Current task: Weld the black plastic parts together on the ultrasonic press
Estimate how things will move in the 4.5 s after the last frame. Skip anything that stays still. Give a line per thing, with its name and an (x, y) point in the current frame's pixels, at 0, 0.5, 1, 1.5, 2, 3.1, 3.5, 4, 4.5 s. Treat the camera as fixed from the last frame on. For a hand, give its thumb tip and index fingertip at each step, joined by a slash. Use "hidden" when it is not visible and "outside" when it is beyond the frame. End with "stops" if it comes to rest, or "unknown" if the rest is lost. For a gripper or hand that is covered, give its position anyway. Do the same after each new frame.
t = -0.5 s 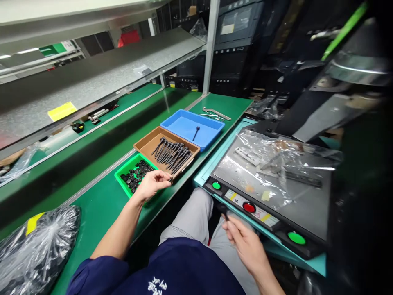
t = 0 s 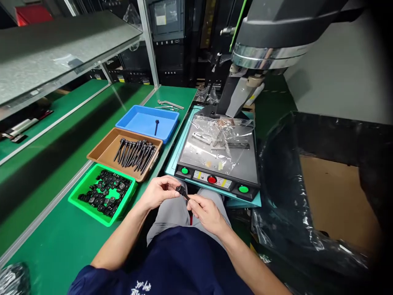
black plastic stem with round head: (186, 197) (187, 199) (193, 200) (223, 213) hidden (229, 130) (229, 123) (229, 123) (225, 128)
small black plastic cap: (179, 188) (181, 190) (189, 190) (219, 190) hidden hidden hidden hidden hidden
clear plastic film sheet: (221, 139) (221, 139) (221, 139) (221, 139) (221, 139) (222, 132) (214, 143) (210, 144) (225, 140)
left hand: (180, 196)/(179, 187) (179, 192)/(180, 188) (187, 191)/(188, 188) (220, 189)/(221, 188) (221, 176)/(218, 176) (225, 140)/(227, 139) (227, 139)/(231, 139) (226, 138)/(230, 138) (250, 149)/(253, 143)
right hand: (190, 201)/(186, 207) (189, 201)/(188, 210) (195, 201)/(194, 211) (222, 185)/(213, 187) unknown

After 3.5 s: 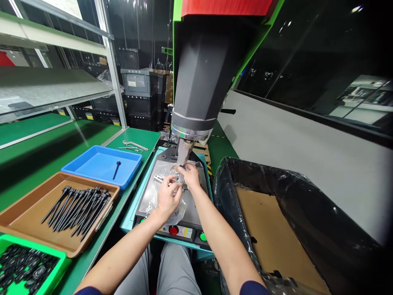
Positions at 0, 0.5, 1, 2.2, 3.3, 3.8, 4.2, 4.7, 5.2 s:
clear plastic film sheet: (169, 190) (166, 191) (179, 186) (185, 179) (182, 182) stops
left hand: (179, 187)/(182, 186) (179, 186)/(182, 185) (197, 197)/(198, 191) (168, 162)/(167, 168) unknown
right hand: (179, 167)/(181, 164) (181, 168)/(180, 165) (193, 170)/(196, 169) (207, 170)/(207, 175) (215, 216)/(221, 210) (207, 234)/(214, 228) stops

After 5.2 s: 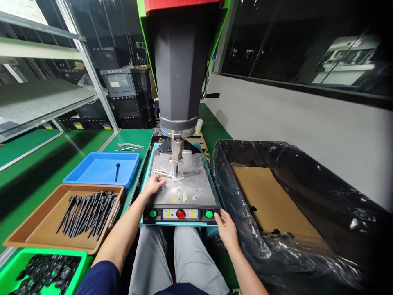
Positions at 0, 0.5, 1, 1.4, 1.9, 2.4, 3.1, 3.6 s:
black plastic stem with round head: (176, 168) (176, 168) (178, 162) (178, 159) (196, 249) (181, 201) (165, 213) (152, 215)
small black plastic cap: hidden hidden hidden hidden hidden (182, 200) (160, 193) (151, 198)
clear plastic film sheet: (181, 174) (180, 178) (183, 171) (185, 166) (184, 174) (190, 169) stops
left hand: (168, 182)/(165, 177) (172, 187)/(171, 189) (173, 178)/(171, 180) (171, 172)/(169, 175) (171, 182)/(170, 185) (164, 194)/(161, 189) (160, 198)/(162, 193) (155, 212)/(156, 211)

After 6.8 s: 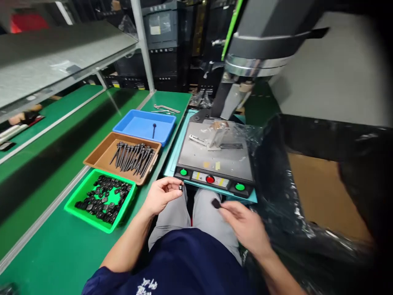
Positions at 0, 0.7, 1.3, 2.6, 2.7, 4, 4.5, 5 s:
clear plastic film sheet: (233, 137) (233, 137) (233, 137) (233, 137) (233, 137) (234, 135) (241, 133) (239, 133)
black plastic stem with round head: (217, 205) (198, 198) (202, 196) (225, 202) (228, 202) hidden (225, 126) (224, 126)
small black plastic cap: (181, 188) (193, 195) (199, 194) (216, 183) (219, 180) hidden hidden hidden
left hand: (183, 194)/(181, 184) (194, 201)/(195, 194) (198, 193)/(196, 191) (218, 183)/(216, 186) (219, 179)/(218, 183) (216, 143)/(216, 145) (221, 139)/(218, 141) (220, 138)/(216, 141)
right hand: (214, 207)/(214, 208) (201, 199)/(200, 202) (203, 199)/(203, 202) (214, 187)/(210, 180) (220, 183)/(214, 180) unknown

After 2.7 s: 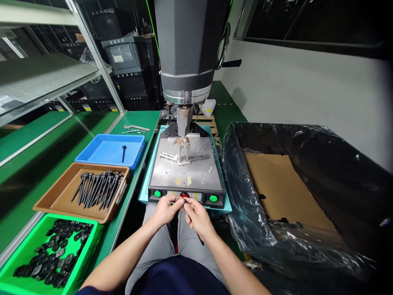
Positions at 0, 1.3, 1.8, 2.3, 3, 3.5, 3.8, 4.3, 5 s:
clear plastic film sheet: (195, 150) (190, 152) (196, 150) (196, 150) (197, 153) (193, 153) (190, 158) (191, 155) (191, 150)
black plastic stem with round head: (193, 224) hidden (179, 142) (179, 142) (180, 146) stops
left hand: (183, 200)/(184, 204) (174, 163)/(175, 164) (177, 159)/(176, 161) (177, 158)/(176, 160) (182, 162)/(179, 165) (182, 163)/(179, 167) (181, 163)/(180, 166) (174, 147)/(171, 148) (175, 136)/(172, 142)

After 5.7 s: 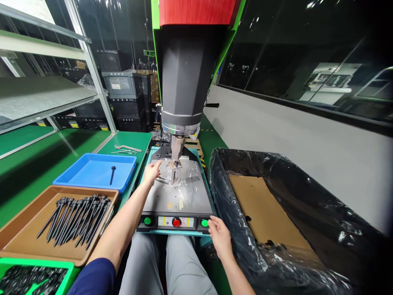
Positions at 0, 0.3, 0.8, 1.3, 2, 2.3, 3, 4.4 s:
black plastic stem with round head: (175, 169) (175, 169) (175, 169) (175, 169) (175, 169) (175, 169) (175, 165) (165, 238)
left hand: (161, 160)/(159, 166) (144, 201)/(138, 195) (146, 219)/(140, 210) (146, 207)/(142, 201) (178, 189)/(175, 192) (181, 187)/(178, 189) (177, 178)/(174, 180) (175, 238)/(174, 238)
right hand: (208, 220)/(209, 216) (207, 226)/(214, 219) (206, 224)/(215, 219) (206, 225)/(214, 219) (198, 226)/(198, 221) (173, 204)/(169, 199) (176, 164)/(175, 161) (170, 224)/(172, 214)

